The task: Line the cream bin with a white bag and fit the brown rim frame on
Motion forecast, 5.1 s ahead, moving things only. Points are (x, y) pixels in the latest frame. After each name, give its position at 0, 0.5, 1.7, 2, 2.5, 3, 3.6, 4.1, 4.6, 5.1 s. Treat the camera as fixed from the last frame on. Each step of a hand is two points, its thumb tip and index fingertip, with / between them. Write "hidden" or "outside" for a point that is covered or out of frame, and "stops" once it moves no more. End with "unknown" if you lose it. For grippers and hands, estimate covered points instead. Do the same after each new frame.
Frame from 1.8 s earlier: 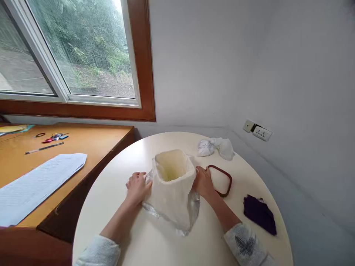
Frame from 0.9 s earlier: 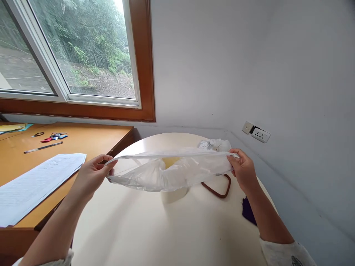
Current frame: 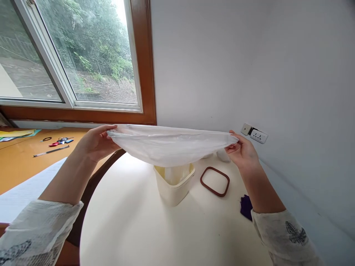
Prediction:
empty white plastic bag: (172, 146) (174, 134) (147, 138) (114, 115) (125, 136) (142, 158) (134, 154) (129, 155) (122, 189) (125, 186)
right hand: (230, 136)/(232, 131) (202, 104)/(196, 99) unknown

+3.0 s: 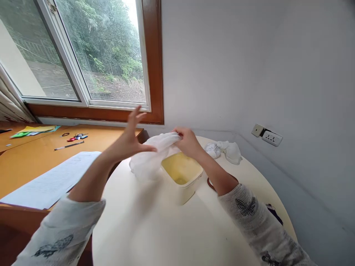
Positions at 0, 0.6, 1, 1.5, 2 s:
empty white plastic bag: (153, 155) (144, 151) (140, 152) (132, 184) (134, 181)
left hand: (162, 153)/(149, 108) (151, 151)/(153, 153) (129, 162)/(130, 150) (136, 185)/(136, 167) (149, 184)/(146, 173)
right hand: (175, 142)/(171, 139) (182, 123)/(186, 122) (187, 123)/(187, 117) (205, 131)/(207, 126) (229, 150)/(229, 146)

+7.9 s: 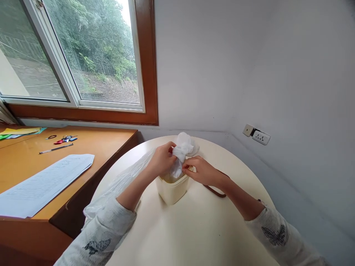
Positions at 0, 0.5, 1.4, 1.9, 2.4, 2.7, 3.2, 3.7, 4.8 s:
white bag with crumpled paper: (181, 155) (178, 163) (177, 166) (177, 163) stops
left hand: (175, 155)/(178, 151) (177, 156)/(176, 162) (177, 152)/(174, 152) (179, 152)/(172, 146) (179, 149)/(175, 150) (179, 150)/(173, 144) (176, 148)/(176, 145) (173, 148)/(172, 148) (173, 148)/(175, 145)
right hand: (186, 169)/(184, 173) (185, 157)/(181, 153) (182, 147)/(182, 146) (177, 153)/(178, 151) (179, 158)/(180, 157) (185, 153)/(186, 154) (182, 156)/(183, 157) (180, 159)/(182, 161) (178, 161)/(178, 161)

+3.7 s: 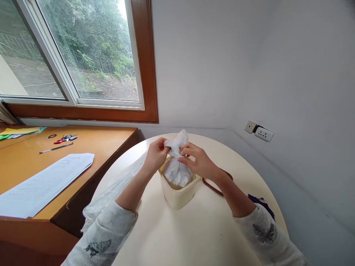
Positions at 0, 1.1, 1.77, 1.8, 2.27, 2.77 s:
white bag with crumpled paper: (177, 163) (175, 163) (181, 162) (182, 161) (190, 141) (179, 132)
left hand: (172, 147)/(171, 147) (172, 146)/(174, 144) (167, 147)/(162, 150) (165, 147)/(162, 149) (167, 150)/(174, 148) (179, 131)/(176, 132)
right hand: (179, 158)/(182, 161) (177, 161)/(178, 160) (199, 148)/(195, 146) (201, 147)/(197, 145) (212, 123)/(203, 126) (204, 95)/(185, 104)

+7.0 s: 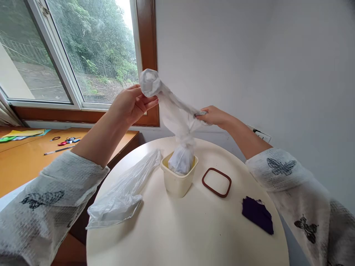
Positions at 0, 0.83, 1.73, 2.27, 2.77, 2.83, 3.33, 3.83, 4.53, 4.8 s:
white bag with crumpled paper: (177, 122) (176, 133) (176, 140) (182, 153) (194, 157) (195, 157) (179, 177) (174, 167) (183, 168) (174, 167)
left hand: (149, 89)/(149, 86) (181, 156)/(185, 151) (170, 127)/(169, 125) (172, 131)/(175, 135) (144, 135)/(141, 135) (142, 136)/(139, 136) (173, 138)/(173, 140) (138, 157)/(142, 157) (184, 154)/(181, 153) (163, 138)/(163, 139)
right hand: (193, 120)/(196, 121) (194, 108)/(194, 107) (186, 138)/(185, 133) (184, 128)/(185, 130) (209, 136)/(207, 142) (212, 136)/(209, 140) (178, 144)/(176, 151) (225, 146)/(216, 150) (193, 140)/(188, 128) (192, 149)/(200, 136)

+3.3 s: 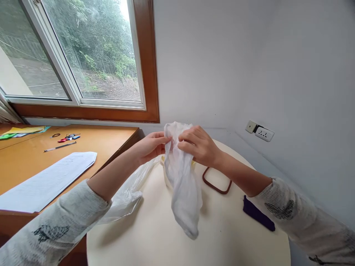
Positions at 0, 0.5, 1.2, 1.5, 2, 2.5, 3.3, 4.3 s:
white bag with crumpled paper: (182, 176) (177, 165) (185, 166) (176, 165) (177, 168) (177, 173) (179, 179) (176, 180)
left hand: (176, 137)/(176, 139) (141, 156)/(144, 156) (187, 153)/(183, 152) (165, 137)/(165, 138) (157, 149)/(156, 150) (154, 164)/(157, 157) (163, 182)/(163, 187) (161, 163)/(152, 169)
right hand: (181, 144)/(179, 150) (227, 144)/(218, 148) (195, 139)/(190, 126) (194, 147)/(201, 134) (197, 155)/(194, 154) (199, 158)/(196, 153) (197, 180)/(192, 180) (191, 194)/(195, 196)

